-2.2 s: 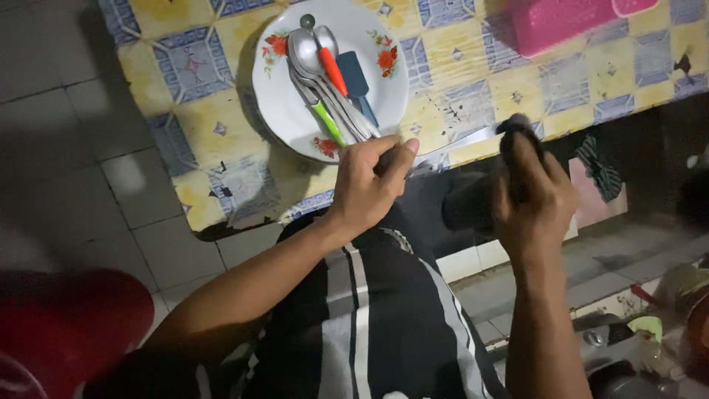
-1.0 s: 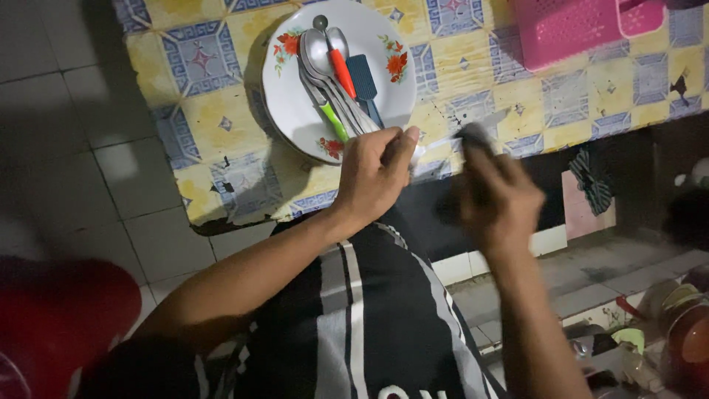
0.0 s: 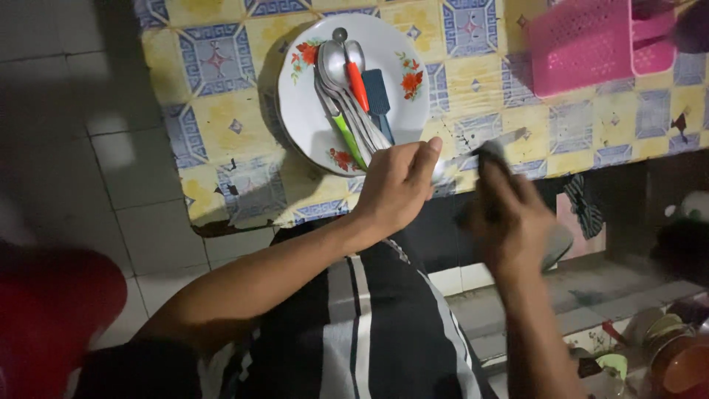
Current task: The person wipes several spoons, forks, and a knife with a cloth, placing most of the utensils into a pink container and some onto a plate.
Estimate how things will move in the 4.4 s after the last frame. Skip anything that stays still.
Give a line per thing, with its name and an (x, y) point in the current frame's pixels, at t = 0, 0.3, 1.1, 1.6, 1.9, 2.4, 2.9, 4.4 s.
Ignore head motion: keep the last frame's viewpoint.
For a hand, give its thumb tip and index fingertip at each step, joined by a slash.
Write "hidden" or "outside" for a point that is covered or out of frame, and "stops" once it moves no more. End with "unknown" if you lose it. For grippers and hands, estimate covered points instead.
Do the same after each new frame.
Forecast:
dark grey cloth: (490, 172) (497, 174) (465, 166) (470, 169) (498, 157) (482, 165) (488, 174) (550, 197)
metal spoon: (468, 155) (470, 161) (458, 151) (459, 153) (458, 152) (451, 157) (465, 170) (437, 101)
left hand: (439, 141)/(427, 180) (441, 150)/(423, 183) (436, 142)/(417, 176) (434, 138)/(413, 175) (428, 138)/(409, 178) (425, 143)/(409, 172) (437, 151)/(414, 182) (440, 111)/(451, 129)
right hand: (485, 182)/(492, 159) (493, 186)/(496, 161) (465, 187)/(471, 152) (467, 186)/(472, 156) (486, 174)/(496, 140) (469, 182)/(478, 151) (481, 195)/(491, 156) (526, 198)/(547, 171)

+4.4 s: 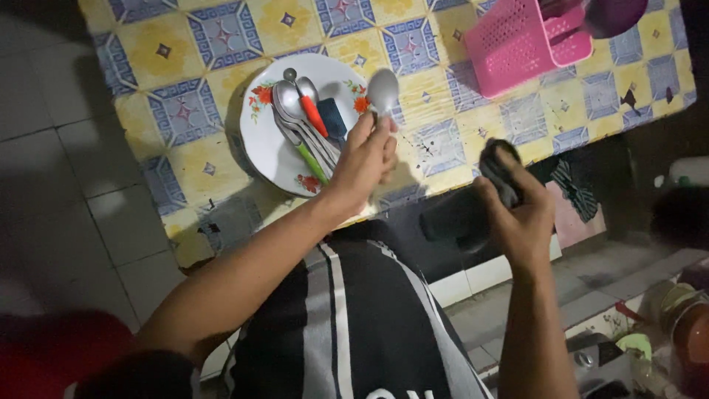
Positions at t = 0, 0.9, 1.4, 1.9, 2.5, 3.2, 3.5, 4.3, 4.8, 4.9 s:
dark grey cloth: (496, 177) (441, 171) (444, 180) (425, 197) (425, 194) (455, 171) (462, 163) (437, 161) (417, 175) (405, 179)
metal spoon: (379, 111) (414, 185) (413, 185) (424, 176) (416, 169) (418, 176) (418, 175) (406, 169) (414, 155) (411, 153)
left hand: (383, 119)/(397, 133) (406, 195)/(402, 207) (408, 196)/(403, 211) (414, 199)/(402, 207) (405, 187)/(404, 205) (414, 186)/(407, 203) (413, 186)/(402, 205) (404, 178)/(392, 193) (402, 179)/(393, 191) (396, 182)/(387, 194)
right hand: (475, 182)/(488, 155) (442, 203)/(435, 166) (442, 196)/(440, 160) (443, 208)/(432, 178) (447, 198)/(433, 170) (459, 191)/(456, 156) (461, 184)/(459, 150) (448, 188)/(438, 153) (430, 188)/(423, 152) (418, 194)/(408, 159)

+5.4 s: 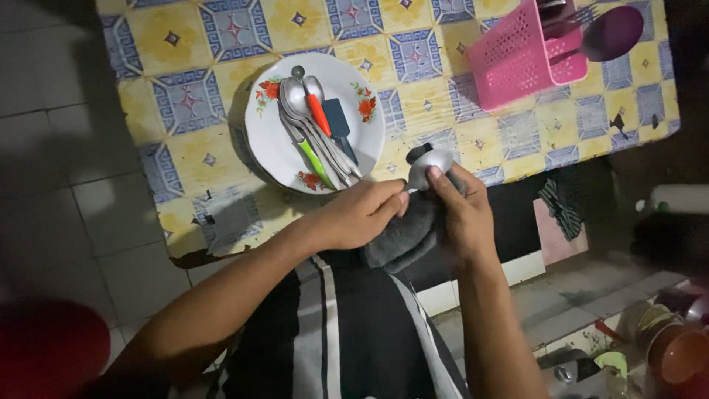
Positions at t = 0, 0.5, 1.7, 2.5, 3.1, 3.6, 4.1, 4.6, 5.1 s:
dark grey cloth: (404, 233) (399, 215) (438, 194) (591, 159) outside outside (702, 141) (660, 149) (595, 173)
metal spoon: (412, 185) (396, 175) (387, 173) (574, 115) (685, 4) (615, 15) (594, 12) (588, 9) (591, 19)
left hand: (402, 198)/(396, 207) (388, 186)/(381, 204) (380, 181)/(375, 199) (583, 132)/(595, 111) outside (619, 24)/(635, 8) (597, 27)/(601, 20) (590, 33)/(598, 20) (566, 104)/(566, 85)
right hand: (433, 171)/(419, 162) (407, 217)/(401, 178) (441, 206)/(437, 159) (608, 139)/(629, 114) outside outside outside (673, 114)/(688, 92) (609, 139)/(616, 120)

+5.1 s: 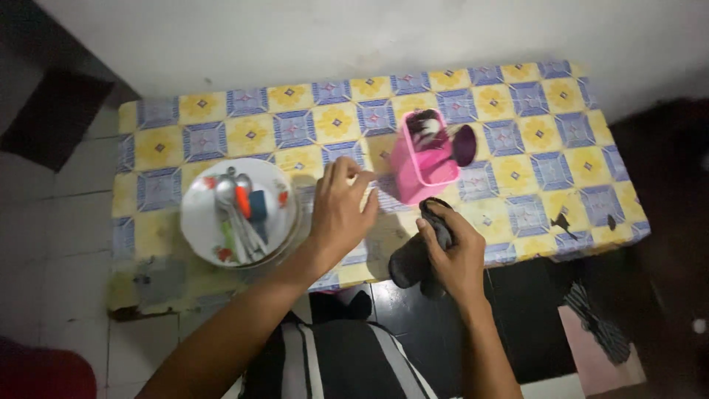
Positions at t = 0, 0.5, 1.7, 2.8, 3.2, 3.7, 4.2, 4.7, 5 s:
dark grey cloth: (419, 253) (307, 283) (276, 267) (251, 301) (280, 268) (309, 268) (324, 272) (293, 277) (286, 277)
metal spoon: (234, 211) (234, 211) (239, 198) (262, 230) (287, 270) (299, 264) (303, 270) (302, 273) (288, 267)
left hand: (375, 192)/(372, 177) (252, 229)/(250, 226) (231, 239)/(236, 222) (255, 225)/(266, 238) (277, 276)/(276, 288) (289, 263)/(288, 273) (292, 272)/(293, 285) (290, 277)/(286, 288) (275, 275)/(271, 289)
right hand: (422, 221)/(431, 207) (296, 253)/(313, 237) (253, 219)/(267, 214) (256, 263)/(263, 255) (287, 269)/(283, 250) (309, 287)/(304, 251) (334, 276)/(333, 244) (302, 283)/(293, 258) (292, 292)/(287, 261)

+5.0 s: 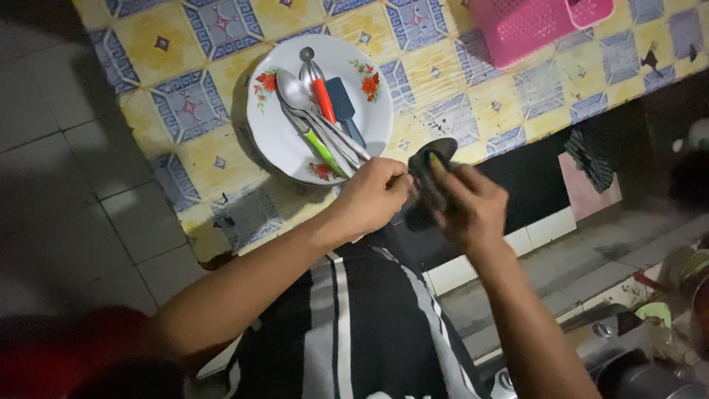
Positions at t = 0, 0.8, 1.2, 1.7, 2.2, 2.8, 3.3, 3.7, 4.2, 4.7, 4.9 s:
dark grey cloth: (429, 181) (423, 180) (430, 176) (432, 175) (439, 185) (421, 193) (432, 189) (413, 205) (412, 190) (428, 187) (434, 187)
metal spoon: (413, 170) (415, 161) (416, 161) (410, 166) (407, 175) (404, 186) (401, 190) (398, 176) (404, 168) (428, 166) (440, 159)
left hand: (409, 181)/(405, 197) (410, 170)/(404, 181) (406, 166)/(407, 180) (404, 172)/(409, 184) (402, 181)/(407, 194) (397, 196)/(402, 213) (394, 199)/(400, 214) (389, 188)/(387, 202) (397, 181)/(395, 178) (415, 178)/(408, 182) (421, 176)/(414, 180)
right hand: (433, 195)/(435, 163) (431, 181)/(430, 153) (442, 178)/(444, 148) (443, 174)/(451, 147) (452, 178)/(457, 158) (436, 203)/(432, 170) (446, 204)/(434, 162) (427, 223)/(406, 184) (422, 209)/(421, 165) (444, 213)/(437, 158) (450, 214)/(446, 157)

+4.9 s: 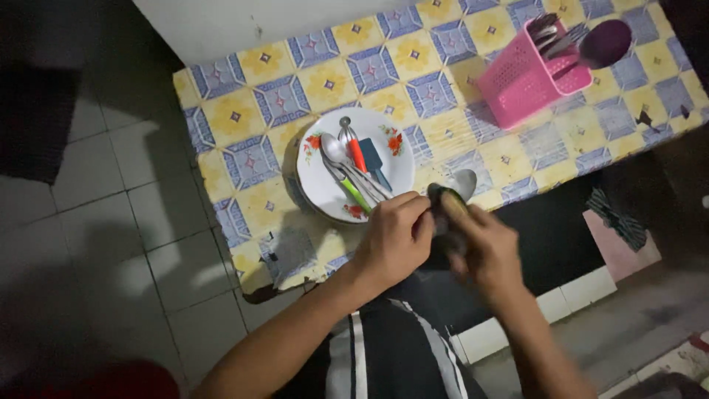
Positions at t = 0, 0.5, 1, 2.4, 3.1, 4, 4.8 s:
dark grey cloth: (441, 222) (471, 239) (516, 212) (522, 170) (515, 173) (504, 188) (464, 174)
metal spoon: (443, 197) (463, 211) (487, 201) (534, 131) (520, 145) (498, 169) (455, 162)
left hand: (428, 211)/(423, 215) (454, 218)/(456, 213) (477, 209)/(477, 205) (520, 151)/(516, 141) (513, 158)/(515, 145) (494, 178)/(487, 179) (450, 169)/(447, 161)
right hand: (457, 246)/(448, 196) (489, 249)/(486, 197) (513, 213)/(528, 171) (526, 172)/(530, 126) (529, 157)/(533, 133) (509, 189)/(514, 157) (477, 190)/(476, 139)

